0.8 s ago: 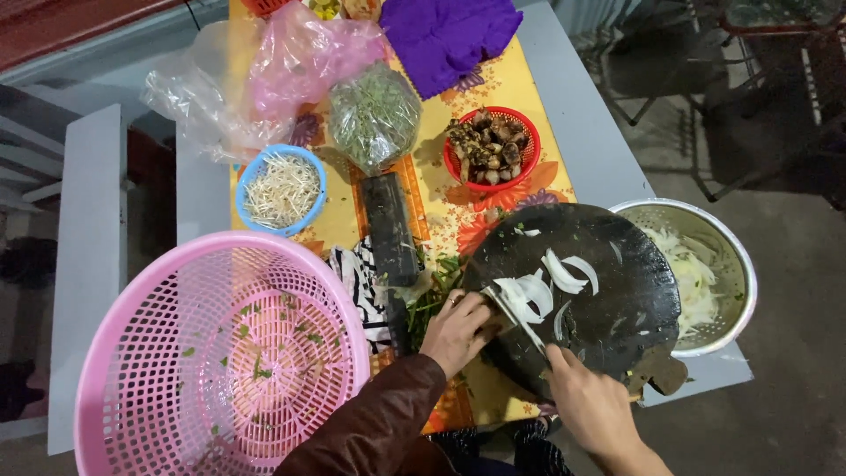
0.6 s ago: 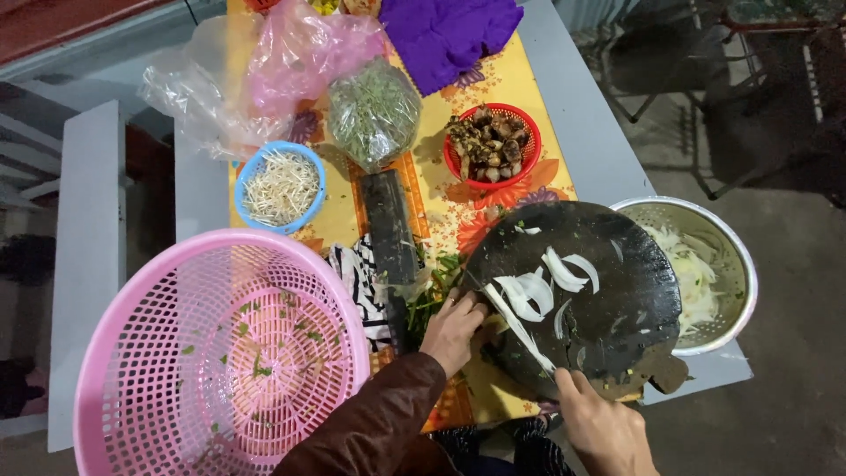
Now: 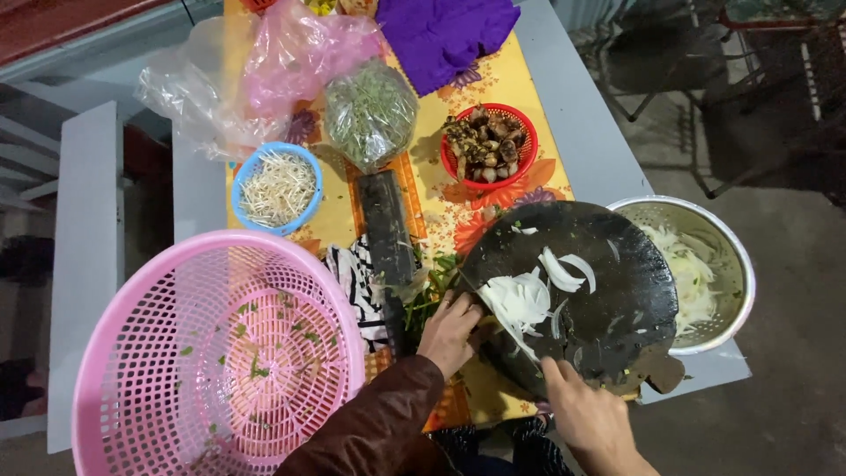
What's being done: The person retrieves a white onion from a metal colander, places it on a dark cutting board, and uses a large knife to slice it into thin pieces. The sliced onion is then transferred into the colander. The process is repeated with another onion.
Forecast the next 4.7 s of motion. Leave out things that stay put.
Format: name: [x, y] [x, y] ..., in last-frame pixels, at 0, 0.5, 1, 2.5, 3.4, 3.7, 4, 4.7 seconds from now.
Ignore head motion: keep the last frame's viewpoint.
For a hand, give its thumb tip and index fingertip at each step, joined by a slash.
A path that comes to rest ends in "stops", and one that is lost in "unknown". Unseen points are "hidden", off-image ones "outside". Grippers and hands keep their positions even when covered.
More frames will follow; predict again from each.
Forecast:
large dark knife: [504, 321] [570, 284] [510, 322] [498, 306] [508, 322] [508, 326] [506, 300] [591, 280]
white onion chunk: [486, 321] [493, 310] [485, 317] [487, 313] [486, 320] [483, 317] [490, 311] [496, 300]
pile of thin white onion slices: [531, 292] [590, 265] [568, 284] [568, 284] [568, 284] [568, 284] [568, 284] [631, 279]
left hand: [465, 335]/[474, 322] [496, 327]/[492, 316] [463, 339]/[475, 323] [493, 326]/[489, 314] [464, 334]/[474, 320] [465, 337]/[472, 324] [494, 324]/[488, 317] [505, 281]/[493, 277]
right hand: [557, 386]/[552, 377] [585, 345]/[594, 327] [563, 398]/[559, 392] [538, 351]/[543, 350] [563, 383]/[562, 383] [567, 395]/[564, 390] [542, 342]/[542, 333] [611, 353]/[620, 333]

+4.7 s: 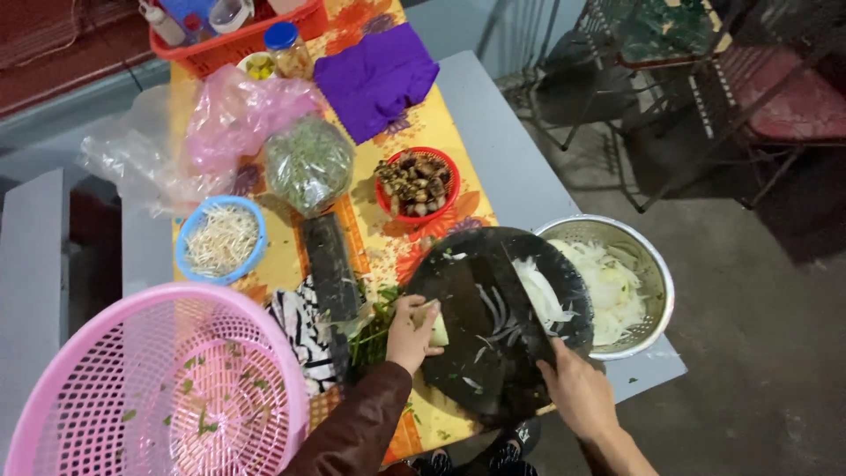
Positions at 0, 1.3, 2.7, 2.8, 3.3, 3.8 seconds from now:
large dark knife: [518, 299] [631, 284] [561, 232] [488, 274] [445, 322] [439, 325]
pile of thin white onion slices: [542, 294] [618, 285] hidden hidden hidden hidden
left hand: [437, 308]/[428, 305] [579, 280]/[575, 248] [445, 349]/[436, 335] [449, 341]/[433, 327] [425, 334]/[431, 323] [408, 337]/[422, 326]
right hand: [542, 364]/[549, 345] [673, 323]/[667, 320] [591, 304]/[590, 280] [533, 331]/[537, 309] [478, 380]/[485, 369] [483, 375]/[479, 373]

